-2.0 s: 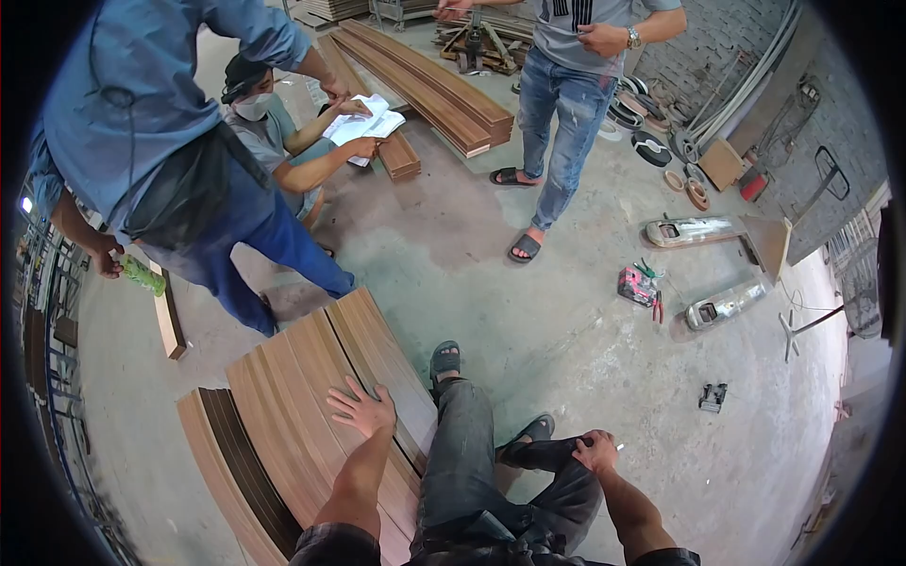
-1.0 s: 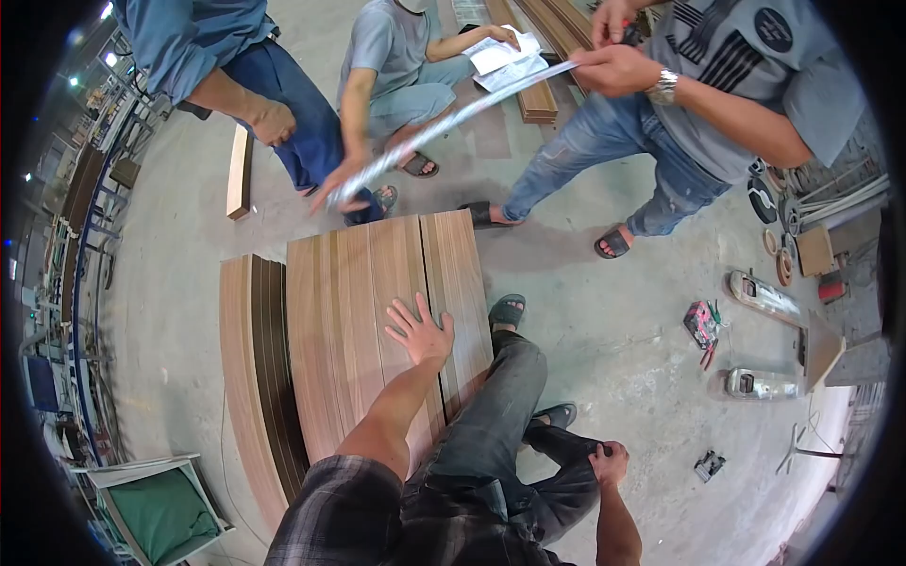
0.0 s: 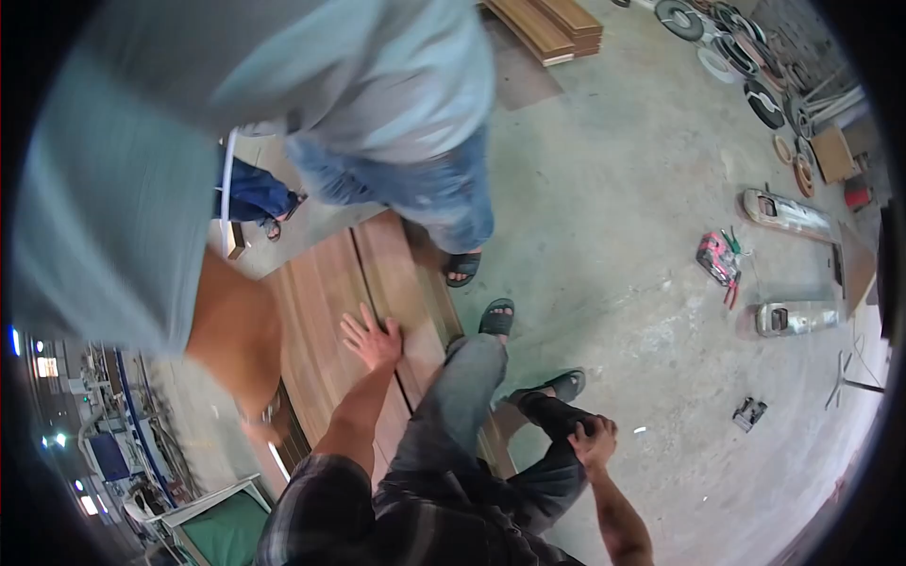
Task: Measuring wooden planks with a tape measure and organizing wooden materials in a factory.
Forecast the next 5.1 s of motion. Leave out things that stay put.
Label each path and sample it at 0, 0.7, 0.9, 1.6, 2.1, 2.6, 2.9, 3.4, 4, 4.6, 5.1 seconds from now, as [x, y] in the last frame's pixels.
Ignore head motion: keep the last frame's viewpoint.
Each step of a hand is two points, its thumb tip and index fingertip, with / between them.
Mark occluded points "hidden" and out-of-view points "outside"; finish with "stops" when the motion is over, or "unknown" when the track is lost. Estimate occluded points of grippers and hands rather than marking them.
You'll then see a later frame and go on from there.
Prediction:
tape measure: [425, 508] [425, 508] [425, 508] [425, 508] [425, 508] [425, 508] [425, 508] outside outside outside outside
left hand: [390, 322]/[361, 307] [512, 496]/[550, 481] [607, 524]/[624, 495] [682, 562]/[683, 539] outside outside outside outside outside outside outside
right hand: [578, 429]/[590, 421] [673, 302]/[674, 296] [649, 220]/[647, 207] [599, 510]/[593, 504] outside outside outside outside outside outside outside

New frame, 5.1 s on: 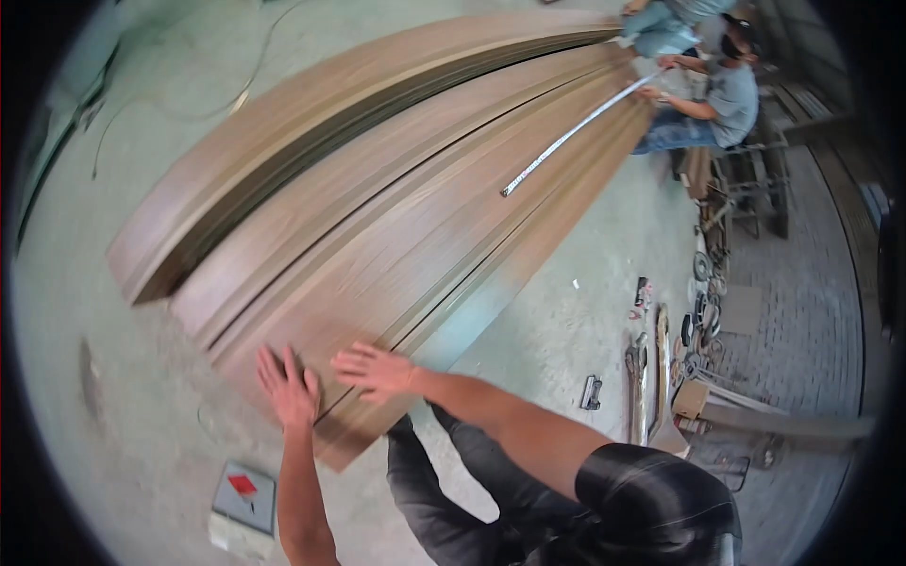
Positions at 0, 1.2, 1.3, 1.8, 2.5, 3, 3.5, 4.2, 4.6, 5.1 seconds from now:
tape measure: [578, 127] [476, 20] [468, 19] [239, 137] [236, 115] [296, 70] [360, 51] [401, 83] [580, 75] hidden
left hand: [306, 371]/[284, 345] outside outside [113, 354]/[131, 347] [127, 269]/[129, 273] [133, 275]/[136, 281] [137, 287]/[141, 278] [134, 279]/[137, 278] [177, 327]/[181, 340] [246, 479]/[259, 489]
right hand: [366, 397]/[341, 372] [470, 16]/[420, 27] [458, 3]/[422, 9] [203, 198]/[191, 210] [195, 182]/[193, 189] [330, 445]/[341, 436] [277, 409]/[287, 401] [349, 462]/[361, 454] [340, 463]/[350, 458] [404, 463]/[408, 449]

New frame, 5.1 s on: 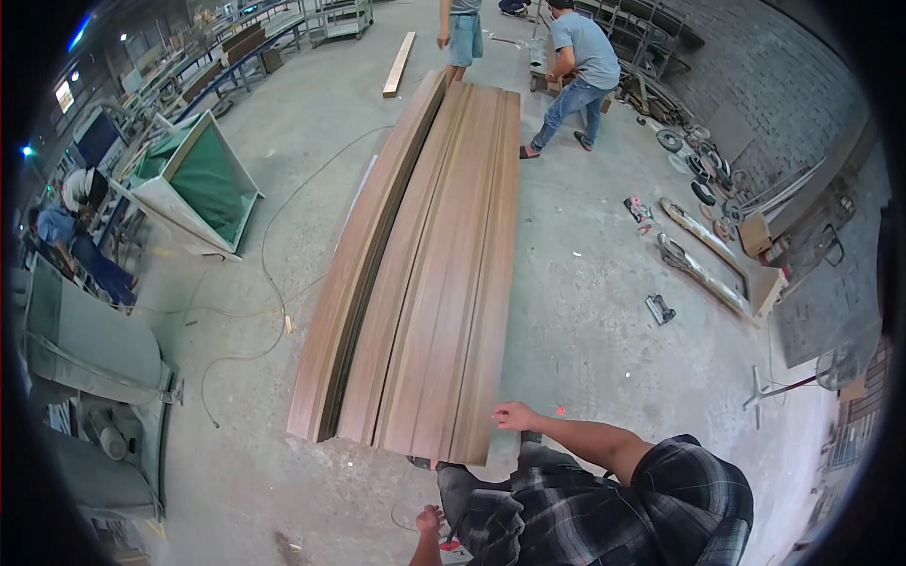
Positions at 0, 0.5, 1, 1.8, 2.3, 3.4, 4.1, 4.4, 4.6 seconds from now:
left hand: [430, 505]/[442, 509] [489, 491]/[486, 498] [497, 471]/[497, 476] [469, 478]/[473, 481] [469, 478]/[474, 481] [474, 480]/[477, 482] stops
right hand: [497, 425]/[497, 418] [610, 408]/[614, 406] [602, 425]/[602, 425] [578, 413]/[579, 413] [588, 422]/[589, 422] [583, 418]/[583, 418] stops

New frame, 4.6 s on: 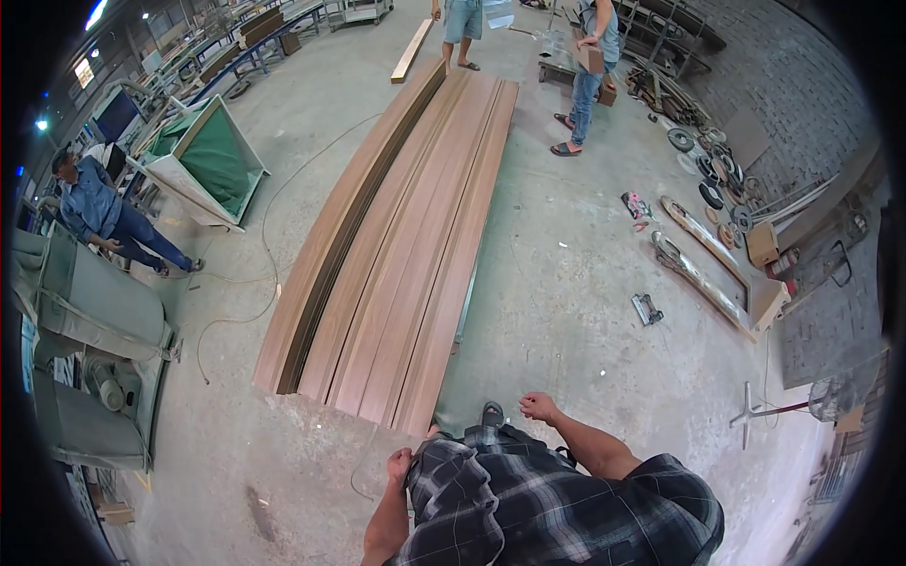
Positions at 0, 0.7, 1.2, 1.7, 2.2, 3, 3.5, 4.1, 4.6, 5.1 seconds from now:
left hand: [408, 450]/[413, 453] [408, 449]/[413, 453] [408, 448]/[412, 452] [409, 448]/[414, 452] [409, 448]/[413, 452] [410, 448]/[413, 450] [409, 450]/[412, 452] [411, 456]/[415, 462] [409, 460]/[413, 465] [331, 459]/[338, 462]

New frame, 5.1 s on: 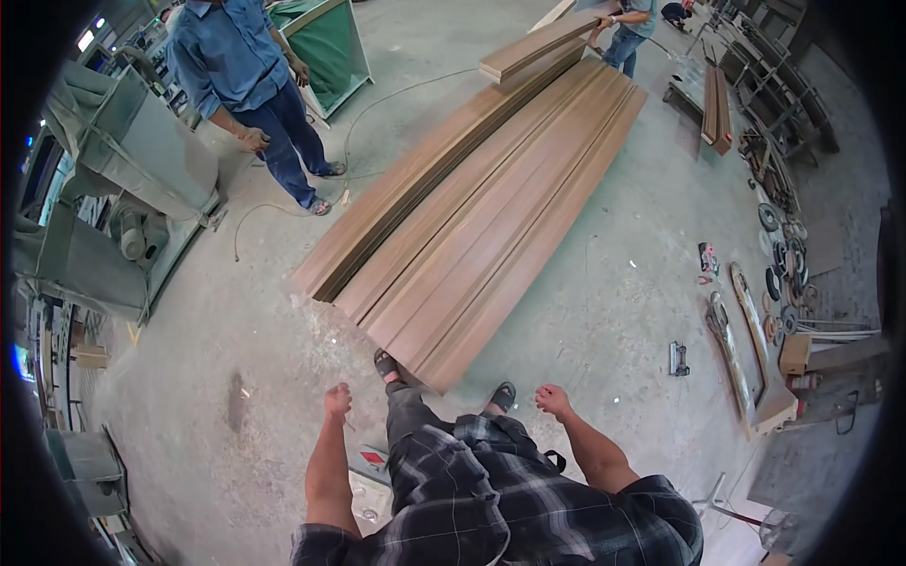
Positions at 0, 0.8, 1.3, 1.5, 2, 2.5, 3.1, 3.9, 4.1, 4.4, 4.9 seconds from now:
narrow stack of long wooden planks: [432, 153] [404, 196] [405, 184] [399, 183] [412, 195] [413, 199] [421, 166] [410, 168] [402, 194] [408, 204] [406, 196]
left hand: [344, 383]/[350, 389] [306, 274]/[304, 279] [292, 270]/[299, 281] [286, 259]/[293, 269] [315, 251]/[317, 253] [322, 251]/[320, 247] [321, 250]/[320, 246] [314, 263]/[313, 257] [312, 265]/[314, 260] [298, 258]/[309, 269] [291, 272]/[294, 273]
right hand: [537, 396]/[537, 395] [420, 396]/[423, 397] [408, 375]/[409, 377] [388, 329]/[393, 331] [349, 270]/[349, 279] [344, 268]/[345, 275] [339, 265]/[345, 279] [320, 274]/[331, 284] [322, 275]/[332, 287] [327, 275]/[330, 286] [331, 274]/[334, 286]

